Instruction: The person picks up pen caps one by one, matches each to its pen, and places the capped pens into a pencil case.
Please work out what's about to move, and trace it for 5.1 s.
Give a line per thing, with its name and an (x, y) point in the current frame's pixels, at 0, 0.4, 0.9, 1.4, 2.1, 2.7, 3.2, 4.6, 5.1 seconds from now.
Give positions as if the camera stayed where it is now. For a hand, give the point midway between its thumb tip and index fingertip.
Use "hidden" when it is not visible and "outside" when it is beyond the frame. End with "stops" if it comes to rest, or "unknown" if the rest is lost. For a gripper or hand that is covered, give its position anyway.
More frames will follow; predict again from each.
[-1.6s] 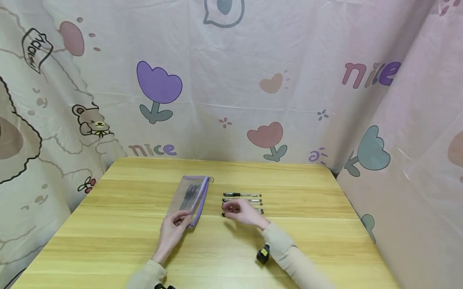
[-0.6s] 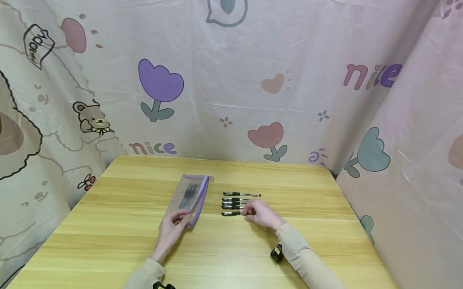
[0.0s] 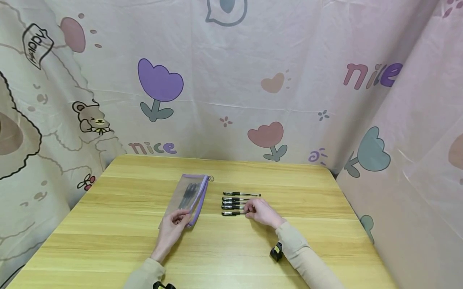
black capped gel pen: (242, 213) (242, 214) (238, 208) (230, 208) (214, 204) (208, 203) (204, 202) hidden hidden
left hand: (184, 216) (184, 216) (185, 216) (186, 216) (188, 216) (193, 218) stops
right hand: (240, 217) (241, 217) (235, 214) (227, 212) (207, 208) (202, 204) (196, 203) (231, 213) (243, 215)

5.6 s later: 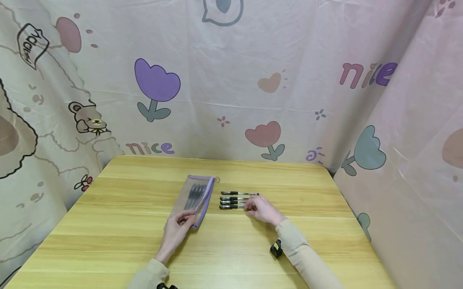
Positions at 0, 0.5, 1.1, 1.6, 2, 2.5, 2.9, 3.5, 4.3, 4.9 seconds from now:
black capped gel pen: (240, 206) (240, 206) (241, 206) (241, 207) (239, 206) (235, 205) (231, 200) (219, 201) (201, 201) hidden
right hand: (241, 215) (242, 210) (241, 210) (241, 210) (239, 210) (233, 210) (227, 209) (214, 201) (194, 203) (202, 205)

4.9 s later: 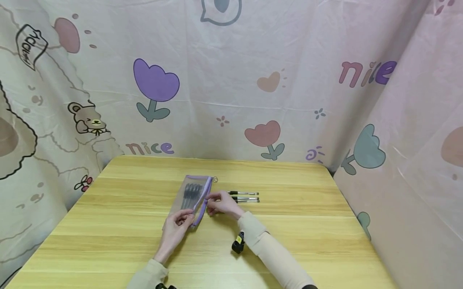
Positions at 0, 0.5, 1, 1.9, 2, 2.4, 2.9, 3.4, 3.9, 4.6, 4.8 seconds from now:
black capped gel pen: (240, 201) (240, 201) (240, 201) (240, 201) (240, 201) (240, 202) (239, 201) (236, 200) (234, 200) (215, 202) (209, 203)
right hand: (201, 204) (231, 205) (236, 206) (236, 205) (237, 205) (237, 206) (234, 205) (232, 204) (229, 205) (210, 200) (204, 201)

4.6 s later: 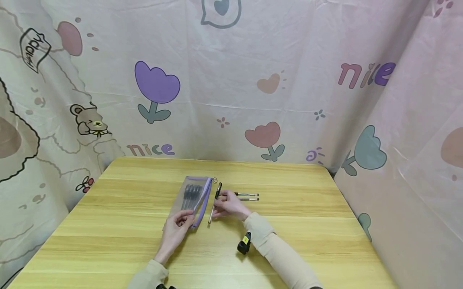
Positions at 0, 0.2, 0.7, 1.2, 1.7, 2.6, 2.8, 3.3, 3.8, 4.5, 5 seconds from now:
black capped gel pen: (215, 203) (210, 204) (203, 203) (199, 203) hidden hidden hidden hidden hidden hidden hidden
black capped gel pen: (240, 199) (240, 199) (240, 199) (240, 199) (240, 199) (240, 198) (240, 199) (240, 199) (240, 198) (233, 199) (227, 198)
right hand: (211, 201) (204, 202) (194, 204) (192, 206) (202, 205) (237, 202) (236, 202) (236, 202) (236, 201) (230, 204) (221, 203)

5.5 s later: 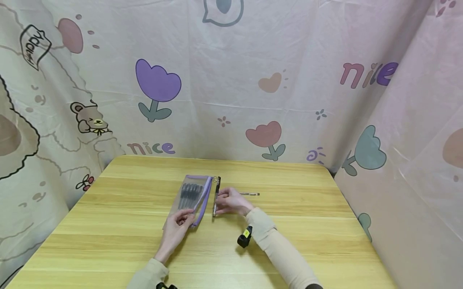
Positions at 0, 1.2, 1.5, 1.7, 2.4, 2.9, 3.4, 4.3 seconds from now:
black capped gel pen: (216, 198) (201, 200) hidden hidden hidden hidden hidden hidden
right hand: (210, 202) (193, 204) (201, 199) (209, 195) (237, 193) (240, 196) stops

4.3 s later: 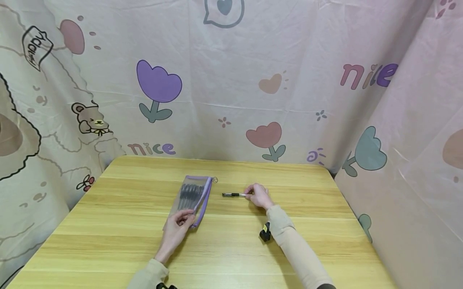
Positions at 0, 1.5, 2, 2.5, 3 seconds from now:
black capped gel pen: (242, 195) (235, 198) (226, 200) (210, 200) (203, 201)
right hand: (241, 198) (229, 204) (220, 203) (206, 198) (197, 203)

